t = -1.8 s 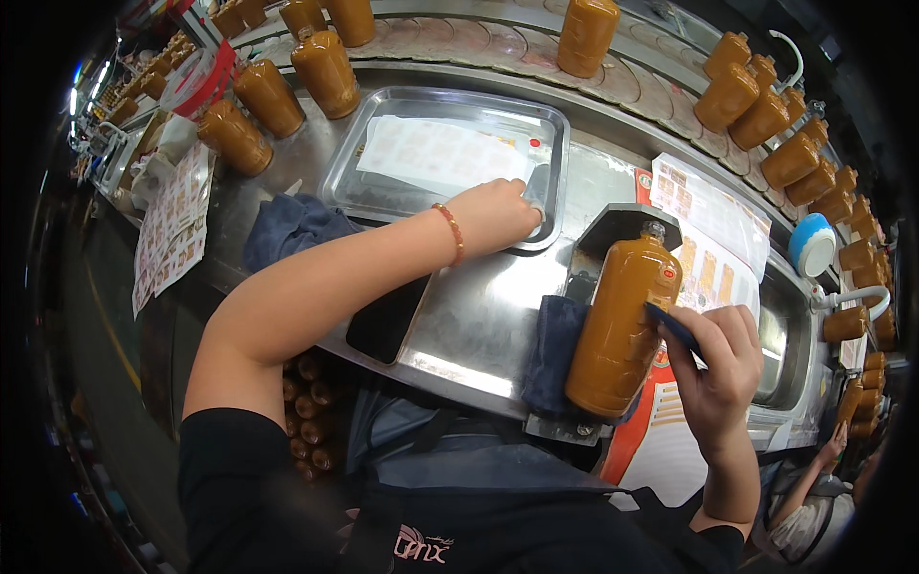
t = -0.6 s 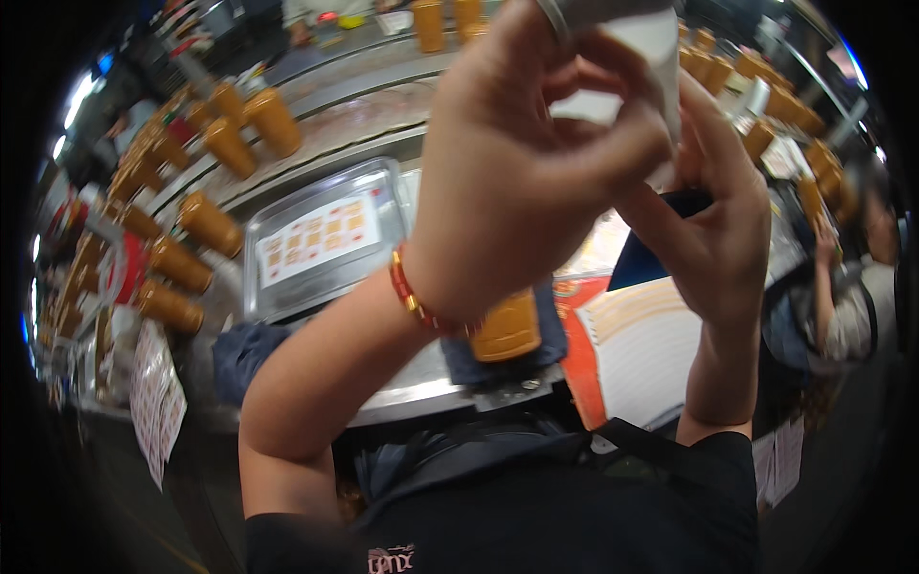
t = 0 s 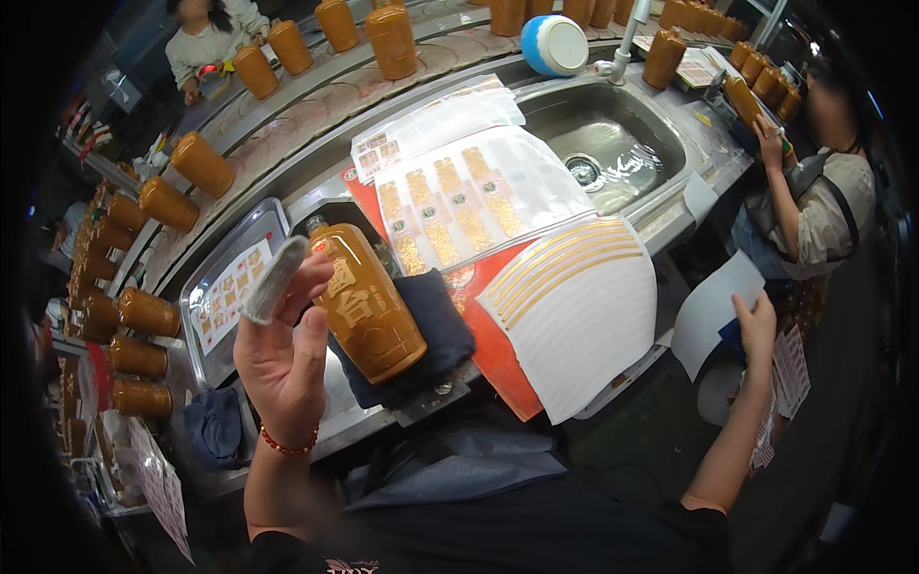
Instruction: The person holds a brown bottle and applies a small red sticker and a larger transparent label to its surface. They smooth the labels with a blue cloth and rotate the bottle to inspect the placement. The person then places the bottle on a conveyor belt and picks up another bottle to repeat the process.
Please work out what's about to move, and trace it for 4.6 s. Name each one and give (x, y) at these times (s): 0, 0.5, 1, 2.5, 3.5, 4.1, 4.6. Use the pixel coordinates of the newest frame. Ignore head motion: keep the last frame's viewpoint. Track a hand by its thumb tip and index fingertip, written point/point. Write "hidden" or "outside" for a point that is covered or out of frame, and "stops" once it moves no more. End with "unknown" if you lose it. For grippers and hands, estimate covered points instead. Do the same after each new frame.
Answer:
brown bottle with gold characters: (363, 301) (363, 301) (363, 301) (363, 301) (363, 301) (363, 301) (336, 307)
blue plastic scraper: (732, 334) (539, 165) (550, 147) (516, 418) (504, 346) (501, 346) (475, 351)
transparent label strip with green emblem: (490, 191) (490, 191) (505, 182) (405, 394) (382, 341) (388, 340) (376, 343)
left hand: (312, 316)/(291, 255) (314, 406)/(277, 360) (331, 406)/(306, 373) (409, 413)/(386, 336) (366, 365)/(337, 321) (364, 361)/(343, 335) (358, 340)/(336, 302)
right hand: (739, 295)/(751, 281) (493, 155)/(501, 133) (512, 149)/(529, 123) (476, 368)/(469, 356) (467, 302)/(465, 299) (463, 301)/(460, 299) (422, 321)/(419, 269)

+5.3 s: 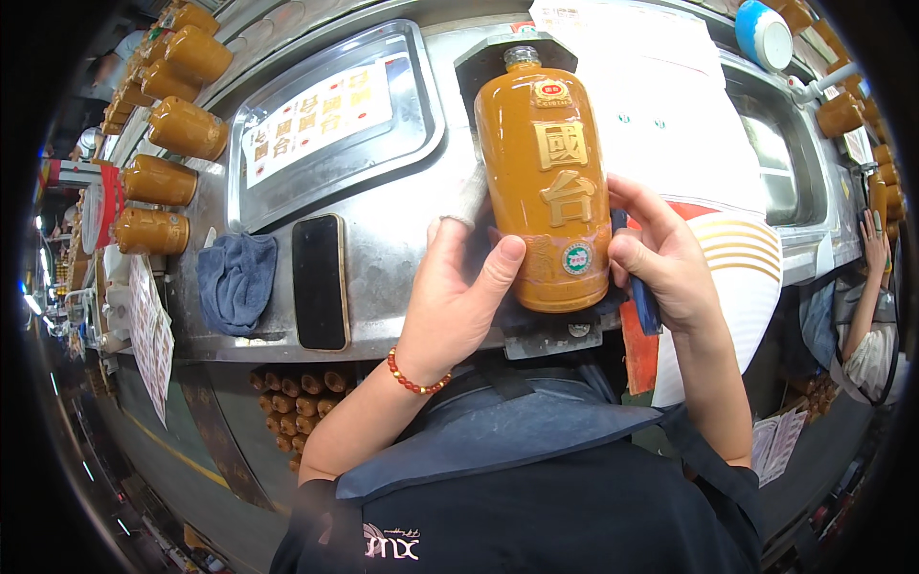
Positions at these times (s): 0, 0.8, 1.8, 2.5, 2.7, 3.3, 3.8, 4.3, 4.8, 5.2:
blue plastic scraper: (642, 298) (635, 321) (641, 306) (632, 302) (631, 302) (641, 307) (640, 302) (661, 227) (645, 235) (637, 230)
transparent label strip with green emblem: (570, 257) (565, 257) (541, 262) (532, 258) (532, 258) (534, 259) (531, 259) (534, 255) stops
left hand: (524, 242)/(496, 181) (527, 241)/(496, 179) (561, 318)/(505, 167) (567, 247)/(519, 217) (570, 256)/(515, 217) (561, 282)/(490, 169) (563, 252)/(508, 219) (552, 255)/(501, 180) (538, 252)/(491, 165) (534, 251)/(492, 168)
right hand: (600, 247)/(595, 180) (578, 275)/(592, 183) (591, 249)/(591, 184) (588, 244)/(591, 179) (588, 244)/(591, 179) (595, 251)/(589, 184) (594, 244)/(585, 189) (691, 164)/(642, 169) (637, 232)/(631, 218) (631, 220)/(627, 210)

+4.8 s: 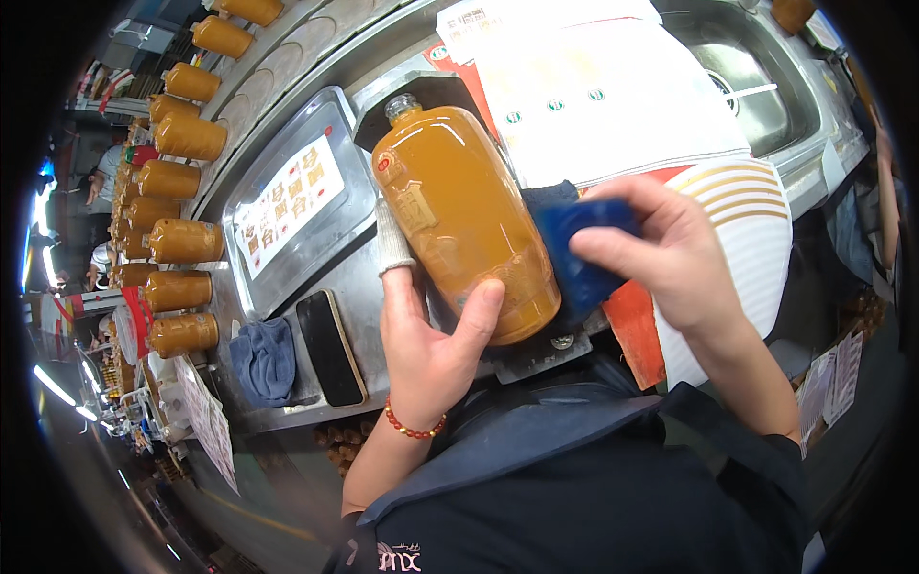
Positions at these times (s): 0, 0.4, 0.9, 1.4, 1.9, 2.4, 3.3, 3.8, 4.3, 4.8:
brown bottle with gold characters: (465, 222) (467, 223) (469, 225) (479, 220) (485, 216) (484, 216) (481, 217) (480, 216) (492, 211) (498, 210)
blue plastic scraper: (592, 237) (595, 227) (586, 230) (575, 333) (591, 317) (624, 226) (597, 289) (597, 295) (670, 276) (667, 272)
transparent label strip with green emblem: (484, 286) (489, 284) (489, 285) (506, 294) (522, 285) (525, 281) (522, 284) (524, 274) (536, 278) (542, 277)
left hand: (487, 287)/(427, 215) (483, 288)/(429, 217) (490, 297)/(419, 211) (523, 330)/(431, 216) (536, 317)/(445, 221) (531, 322)/(439, 224) (493, 307)/(440, 234) (521, 301)/(459, 243) (515, 302)/(462, 225) (512, 299)/(474, 230)
right hand: (579, 239)/(575, 222) (583, 221)/(581, 208) (579, 237)/(579, 211) (607, 391)/(565, 374) (585, 332)/(569, 306) (613, 242)/(607, 217) (580, 285)/(569, 227) (579, 295)/(570, 222) (658, 265)/(651, 206) (658, 254)/(648, 203)

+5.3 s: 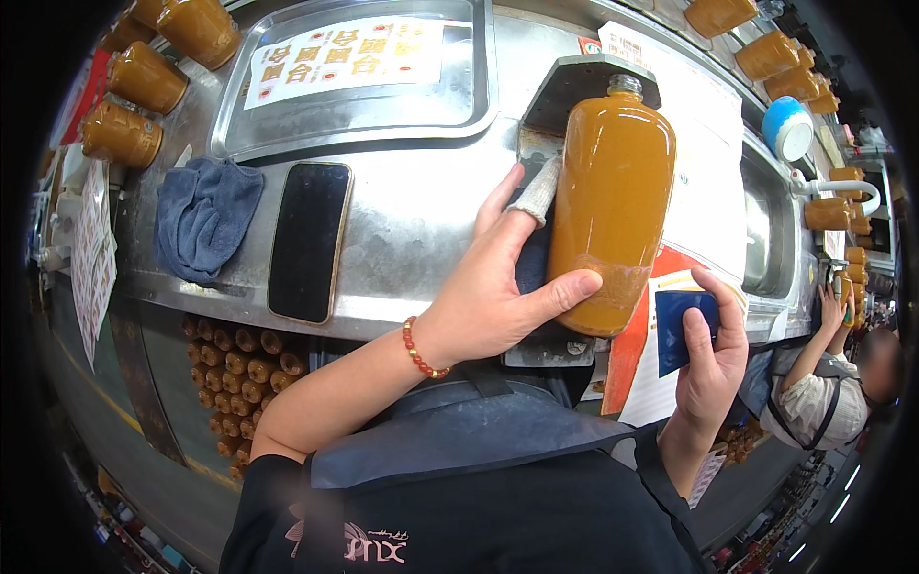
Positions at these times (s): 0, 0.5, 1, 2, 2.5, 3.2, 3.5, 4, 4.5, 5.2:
blue plastic scraper: (684, 327) (616, 363) (584, 348) (644, 317) (578, 370) (632, 308) (630, 307) (608, 330) (636, 315) (660, 305)
left hand: (594, 301)/(555, 218) (605, 327)/(575, 218) (602, 319)/(577, 214) (583, 328)/(590, 202) (579, 327)/(583, 208) (598, 316)/(598, 174) (595, 315)/(589, 176) (595, 320)/(586, 174) (591, 323)/(598, 195) (585, 329)/(582, 178)
right hand: (685, 314)/(699, 269) (621, 395)/(619, 347) (619, 374)/(592, 339) (659, 317)/(647, 294) (642, 336)/(624, 311) (654, 326)/(647, 294) (654, 334)/(644, 286) (644, 347)/(629, 306) (654, 335)/(651, 300) (660, 311)/(671, 283)

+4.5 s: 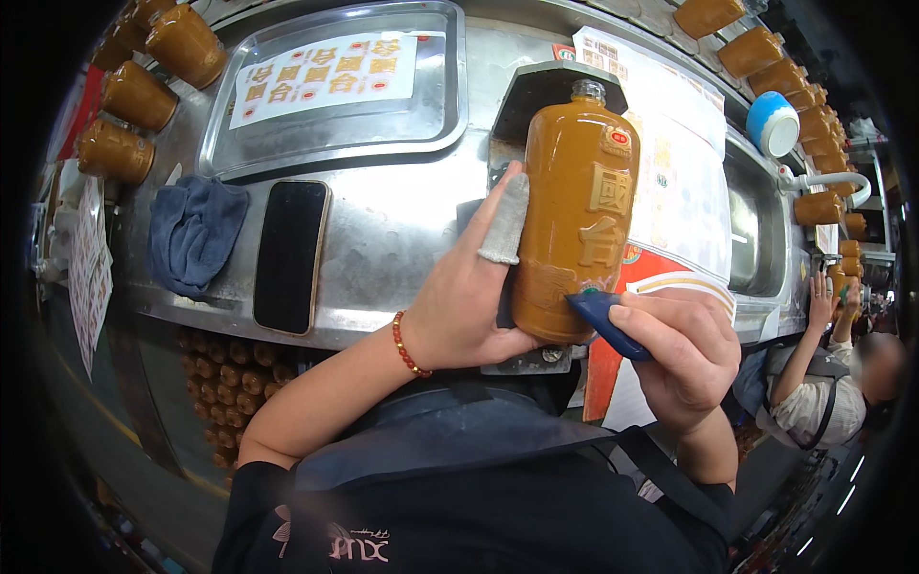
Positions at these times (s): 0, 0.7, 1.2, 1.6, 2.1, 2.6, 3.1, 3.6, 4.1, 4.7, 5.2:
brown bottle with gold characters: (576, 217) (572, 215) (560, 213) (555, 212) (559, 213) (566, 215) (560, 215) (569, 216) (570, 217) (565, 213) (563, 213)
blue plastic scraper: (606, 321) (632, 310) (572, 357) (568, 356) (575, 357) (625, 330) (598, 368) (659, 307) (595, 330) (667, 320) (638, 321)
transparent label strip with green emblem: (574, 286) (572, 291) (558, 287) (551, 283) (559, 292) stops
left hand: (565, 331)/(564, 203) (559, 336)/(547, 186) (569, 288)/(534, 176) (565, 289)/(530, 172) (558, 311)/(525, 180) (571, 291)/(532, 188) (548, 309)/(511, 200) (560, 363)/(516, 204) (564, 339)/(536, 188) (570, 297)/(539, 184) (581, 312)/(532, 210)
right hand: (627, 341)/(618, 306) (635, 316)/(641, 288) (560, 372)/(573, 350) (557, 372)/(567, 349) (563, 374)/(570, 349) (629, 321)/(626, 288) (576, 318)/(597, 336) (643, 318)/(673, 271) (622, 348)/(617, 313) (654, 324)/(677, 298) (630, 334)/(646, 302)

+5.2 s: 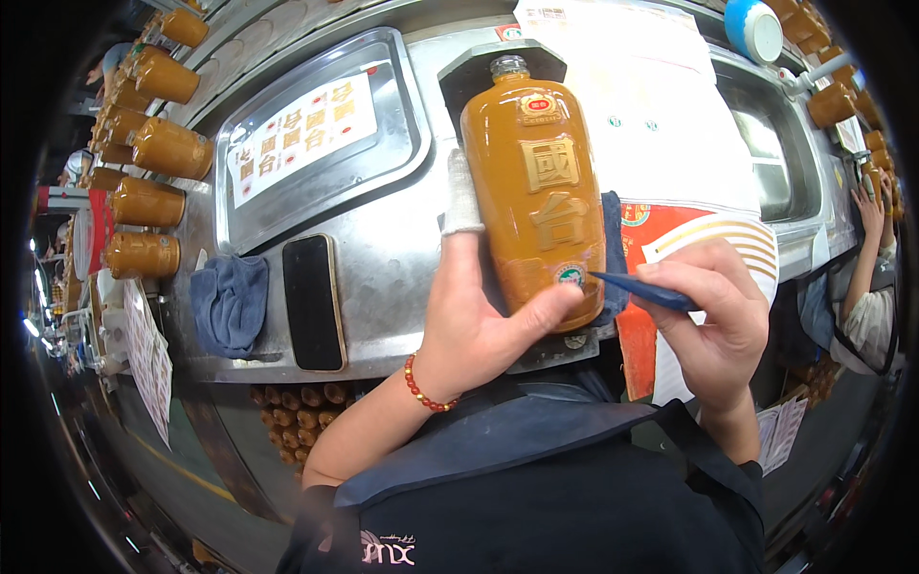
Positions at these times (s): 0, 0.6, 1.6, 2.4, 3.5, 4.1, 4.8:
brown bottle with gold characters: (534, 198) (542, 198) (545, 199) (544, 201) (562, 191) (564, 192) (557, 196)
blue plastic scraper: (643, 290) (614, 283) (582, 346) (582, 362) (585, 284) (576, 313) (631, 212)
left hand: (577, 296)/(509, 203) (574, 310)/(489, 169) (573, 311)/(486, 170) (571, 312)/(496, 178) (574, 305)/(519, 261) (574, 314)/(523, 272) (544, 319)/(501, 188)
right hand: (643, 306)/(643, 268) (644, 299)/(613, 265) (606, 355)/(583, 344) (603, 393)/(563, 358) (614, 330)/(557, 294) (620, 307)/(564, 275) (633, 259)/(604, 230)

